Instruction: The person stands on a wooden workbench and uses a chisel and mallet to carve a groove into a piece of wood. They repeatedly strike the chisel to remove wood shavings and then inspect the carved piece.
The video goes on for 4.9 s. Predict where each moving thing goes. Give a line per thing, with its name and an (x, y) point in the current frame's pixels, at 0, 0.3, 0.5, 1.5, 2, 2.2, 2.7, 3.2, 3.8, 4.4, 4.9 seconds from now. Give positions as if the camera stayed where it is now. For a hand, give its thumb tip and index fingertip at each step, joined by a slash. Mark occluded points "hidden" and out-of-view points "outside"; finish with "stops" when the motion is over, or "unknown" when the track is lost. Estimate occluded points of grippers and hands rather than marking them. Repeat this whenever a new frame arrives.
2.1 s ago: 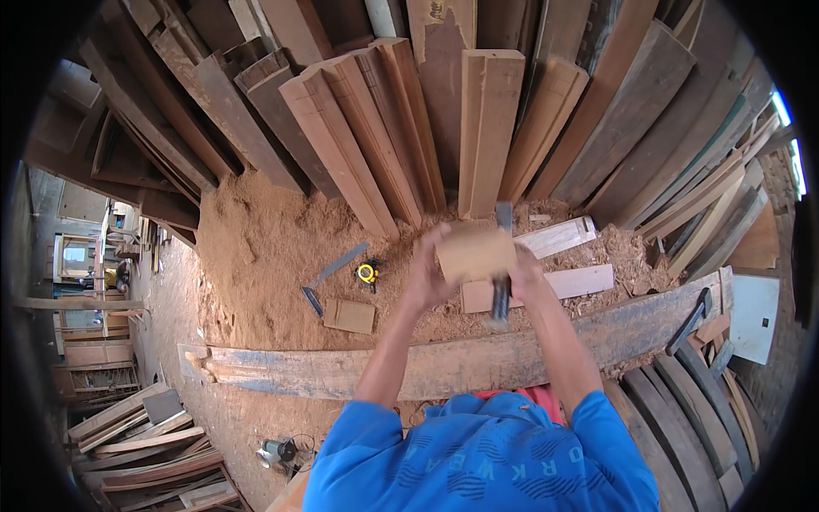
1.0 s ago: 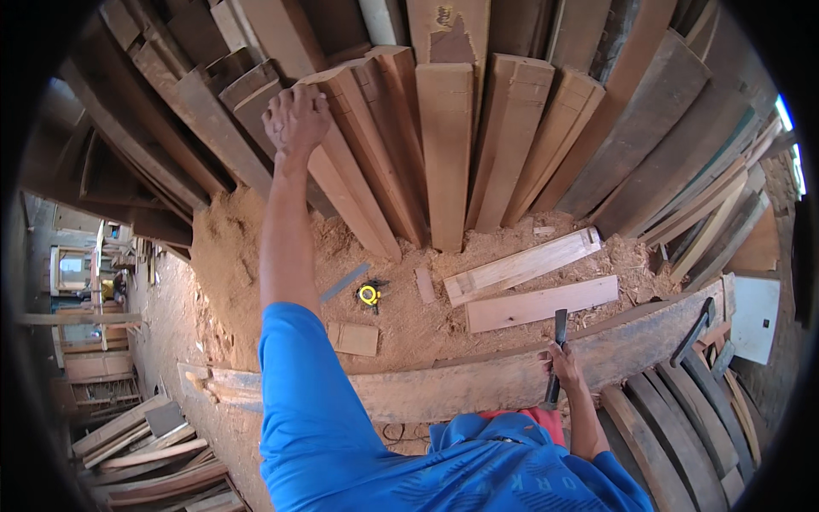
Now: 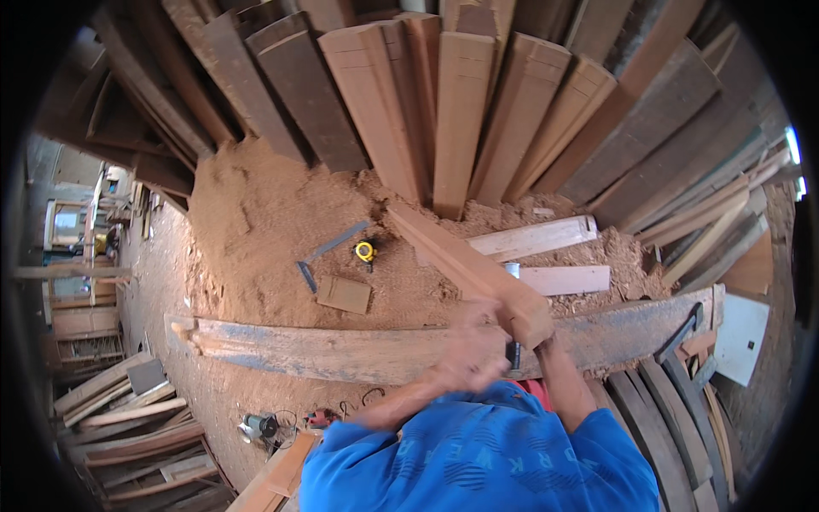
grooved reddish wooden beam: (468, 271) (452, 285) (450, 285) (469, 325) (533, 346) (542, 351) (586, 354) (545, 346) (540, 346) (552, 342) (553, 345)
black-handled chisel: (514, 335) (498, 337) (525, 338) (574, 365) (603, 378) (601, 368) (552, 355) (490, 352) (486, 354) (494, 346) (497, 344)
dark hatchet used as mallet: (682, 332) (682, 332) (682, 332) (682, 332) (682, 332) (682, 332) (682, 332) (683, 326) (672, 321) (613, 365) (608, 362)
left hand: (497, 352)/(499, 329) (423, 279)/(455, 274) (417, 277)/(438, 267) (449, 358)/(439, 326) (516, 370)/(519, 344) (532, 373)/(545, 335) (572, 378)/(594, 370) (516, 368)/(525, 344) (510, 368)/(516, 345) (518, 364)/(527, 343) (522, 364)/(531, 337)
right hand: (512, 287)/(492, 291) (494, 309)/(479, 317) (504, 323)/(511, 338) (568, 345)/(564, 354) (613, 360)/(608, 358) (609, 354)/(607, 349) (594, 332)/(585, 323) (660, 344)/(671, 347) (651, 330)/(657, 332) (586, 379)/(603, 374) (580, 375)/(596, 376)

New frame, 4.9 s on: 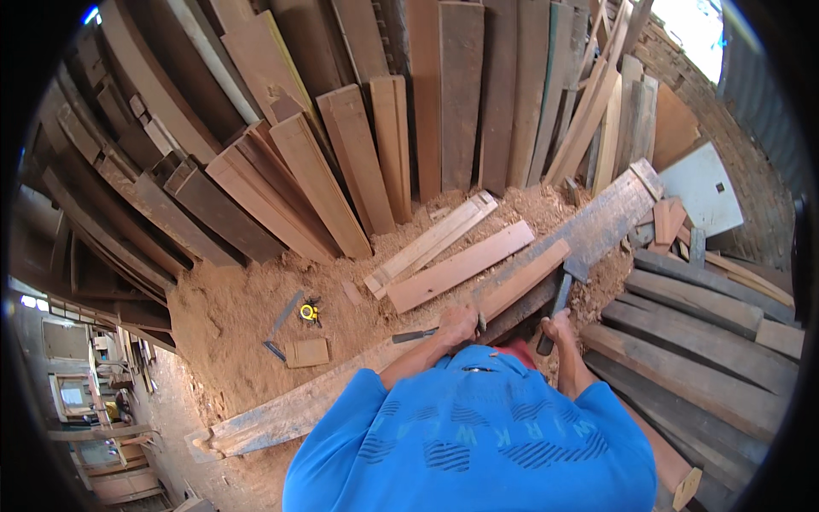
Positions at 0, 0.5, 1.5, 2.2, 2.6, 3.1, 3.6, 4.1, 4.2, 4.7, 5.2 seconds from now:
grooved reddish wooden beam: (489, 307) (484, 307) (479, 306) (477, 307) (481, 307) (477, 313) (522, 290) (555, 288) (551, 287) (562, 257) (547, 263)
black-handled chisel: (439, 332) (442, 329) (445, 329) (443, 330) (446, 329) (448, 325) (464, 300) (506, 253) (506, 253) (535, 251) (540, 244)
dark hatchet used as mallet: (563, 294) (565, 293) (565, 292) (565, 292) (567, 294) (575, 320) (554, 368) (613, 363) (632, 356) (675, 306) (619, 291)
left hand: (472, 337)/(467, 311) (474, 331)/(470, 311) (477, 332)/(474, 312) (477, 332)/(473, 311) (477, 333)/(475, 313) (481, 329)/(480, 312) (506, 312)/(493, 277) (533, 268)/(550, 237) (532, 266)/(548, 237) (538, 264)/(543, 240) (544, 257)/(547, 243)
right hand: (546, 322)/(566, 315) (543, 319)/(564, 311) (546, 320)/(561, 311) (547, 323)/(564, 315) (547, 322)/(563, 313) (563, 324)/(563, 329) (533, 376)/(531, 378) (575, 379)/(572, 384) (587, 371)/(585, 377) (611, 301)/(612, 307) (561, 283)/(569, 290)

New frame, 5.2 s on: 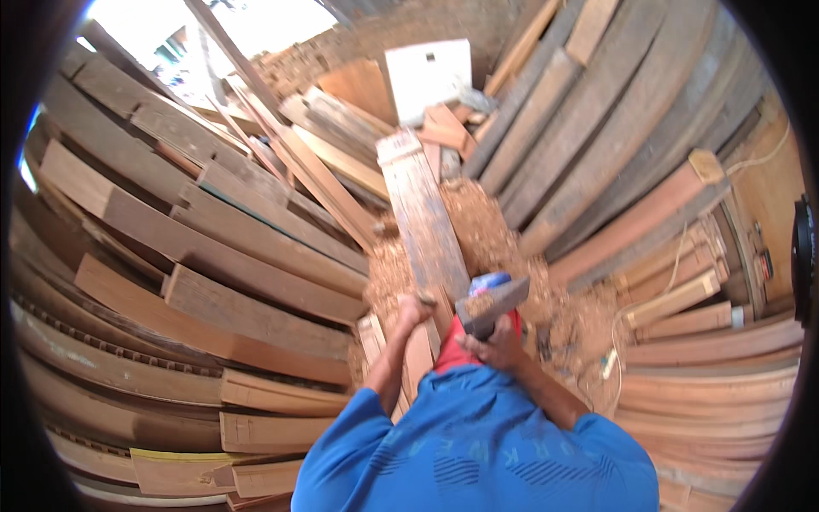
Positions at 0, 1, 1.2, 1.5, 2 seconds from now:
black-handled chisel: (420, 303) (439, 264) (438, 267) (435, 282) (427, 289)
dark hatchet used as mallet: (486, 314) (542, 328) (561, 308) (622, 275) (482, 217)
left hand: (434, 304)/(421, 295) (460, 257)/(454, 259) (460, 261)/(453, 262) (457, 274)/(452, 272) (448, 283)/(446, 274)
right hand: (459, 339)/(470, 327) (508, 335)/(515, 332) (524, 316)/(532, 312) (557, 255)/(573, 251) (479, 268)/(487, 236)

